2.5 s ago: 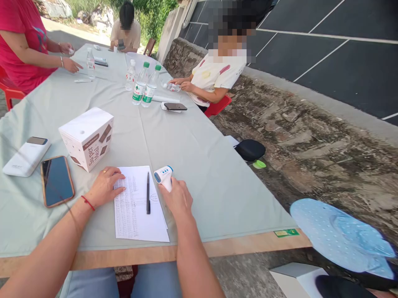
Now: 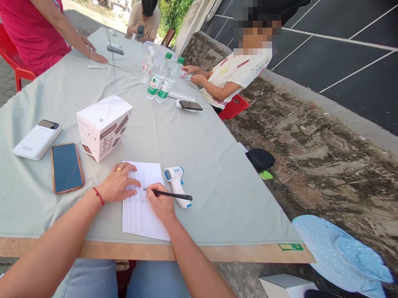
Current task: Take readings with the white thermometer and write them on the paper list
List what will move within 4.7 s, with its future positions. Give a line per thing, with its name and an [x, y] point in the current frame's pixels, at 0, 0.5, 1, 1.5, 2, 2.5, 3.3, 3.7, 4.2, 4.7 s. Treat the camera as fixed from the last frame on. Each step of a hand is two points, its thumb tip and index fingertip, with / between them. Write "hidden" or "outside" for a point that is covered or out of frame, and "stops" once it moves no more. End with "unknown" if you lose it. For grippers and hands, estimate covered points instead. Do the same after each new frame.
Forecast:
white Super Meal box: [104, 127] [104, 127] [104, 127] [104, 127] [104, 127] [104, 127] [104, 127] [106, 126] [136, 153] [134, 149]
white infrared thermometer: [177, 184] [177, 184] [177, 184] [177, 184] [177, 184] [177, 184] [177, 184] [178, 178] [189, 178] hidden
black pen: [168, 194] [168, 193] [169, 194] [170, 195] [170, 195] [170, 194] [159, 197] [150, 194] stops
left hand: [135, 192]/[140, 188] [135, 192]/[139, 188] [135, 193]/[140, 188] [135, 192]/[139, 188] [135, 193]/[139, 188] [135, 192]/[139, 188] [113, 152]/[78, 132] [109, 149]/[85, 132] [125, 158]/[117, 148] [125, 155]/[116, 146]
right hand: [148, 190]/[147, 192] [149, 189]/[148, 192] [149, 190]/[148, 192] [150, 189]/[149, 192] [150, 190]/[149, 192] [151, 189]/[150, 192] [161, 184]/[155, 171] [173, 182]/[180, 173] [173, 183]/[171, 172] unknown

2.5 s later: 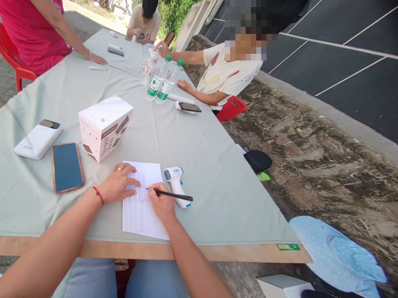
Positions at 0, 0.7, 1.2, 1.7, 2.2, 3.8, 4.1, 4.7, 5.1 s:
white Super Meal box: [106, 127] [106, 127] [106, 126] [137, 153] [134, 149] [106, 129] [96, 126] [107, 127] [117, 129]
white infrared thermometer: [176, 184] [176, 184] [175, 178] [186, 178] hidden [185, 176] [194, 176] [173, 175] [178, 181]
black pen: [170, 194] [158, 196] [150, 194] stops
left hand: [135, 192]/[139, 188] [113, 152]/[79, 131] [110, 149]/[86, 132] [126, 158]/[118, 148] [125, 155]/[116, 146] [111, 147]/[89, 133] [105, 145]/[78, 133] unknown
right hand: [151, 189]/[150, 191] [161, 184]/[154, 172] [173, 182]/[179, 174] [173, 182]/[170, 172] unknown

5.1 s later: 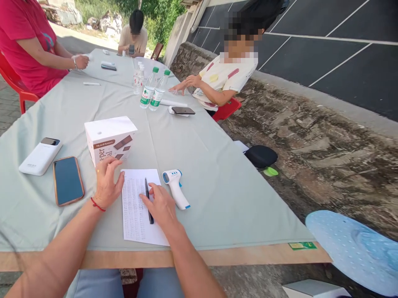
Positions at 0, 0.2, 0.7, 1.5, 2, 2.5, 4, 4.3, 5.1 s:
black pen: [149, 201] [150, 192] [177, 200] [168, 198] [167, 199] [167, 199] [169, 200] [171, 200] [158, 206]
left hand: [122, 172]/[123, 163] [138, 192]/[138, 182] [138, 207]/[140, 194] [139, 208]/[141, 196] [138, 207]/[141, 196] [138, 207]/[140, 196] [138, 208]/[140, 196] [139, 208]/[140, 197] [138, 197]/[132, 197]
right hand: [145, 193]/[148, 186] [151, 193]/[148, 184] [161, 192]/[155, 189] [149, 197]/[150, 200] [148, 197]/[149, 200] [149, 197]/[149, 200] [150, 197]/[151, 201] [151, 197]/[152, 200] [156, 194]/[146, 187]

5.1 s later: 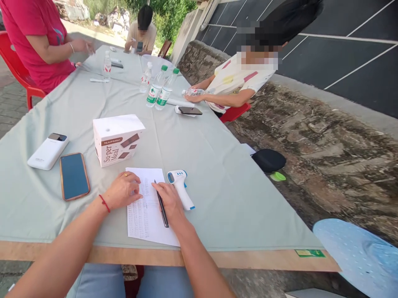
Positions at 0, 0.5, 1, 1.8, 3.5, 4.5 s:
white Super Meal box: [118, 140] [118, 142] [118, 143] [137, 157] [120, 141] [117, 138]
white infrared thermometer: [180, 186] [177, 182] [179, 175] hidden [181, 181] [171, 180]
right hand: [160, 193]/[150, 185] [170, 188]/[182, 181] [171, 185]/[176, 175] unknown

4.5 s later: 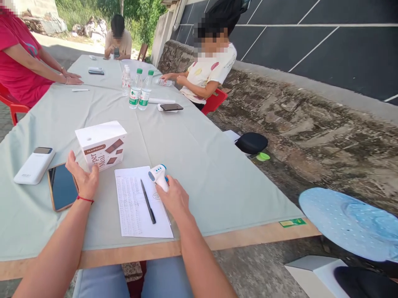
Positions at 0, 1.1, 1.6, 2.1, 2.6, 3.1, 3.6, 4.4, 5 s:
black pen: [148, 201] hidden [168, 194] [162, 193] [162, 193] [163, 194] stops
left hand: [97, 164]/[76, 152] [134, 203]/[135, 193] [132, 200]/[135, 193] stops

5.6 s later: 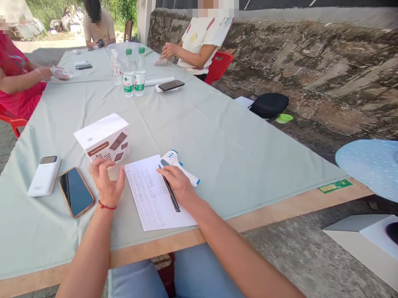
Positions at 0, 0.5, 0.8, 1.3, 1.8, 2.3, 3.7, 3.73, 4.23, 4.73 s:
white Super Meal box: [103, 141] [104, 144] [106, 149] [122, 151] [123, 152] [123, 152] [90, 145] stops
white infrared thermometer: [178, 166] [174, 165] [169, 162] [146, 177] [148, 177] [147, 177] [167, 156] [168, 157] [177, 165] [177, 165]
black pen: [170, 190] [157, 191] [157, 191] [157, 191] [157, 191] [157, 191] [157, 191] [157, 191] [160, 193] hidden
left hand: [121, 168]/[115, 164] [114, 162]/[94, 151] [107, 159]/[98, 157] [119, 162]/[112, 159] [122, 163]/[113, 159] [121, 163]/[113, 159] [105, 165]/[65, 158] [107, 166]/[70, 158] [139, 179]/[139, 173] [149, 195]/[146, 182]
right hand: [166, 177]/[156, 172] [172, 172]/[180, 161] [169, 170]/[170, 163] [143, 182]/[144, 188] [144, 182]/[147, 192] [145, 183]/[146, 193] [166, 166]/[168, 158] [167, 167]/[169, 160] [154, 182]/[151, 175] unknown

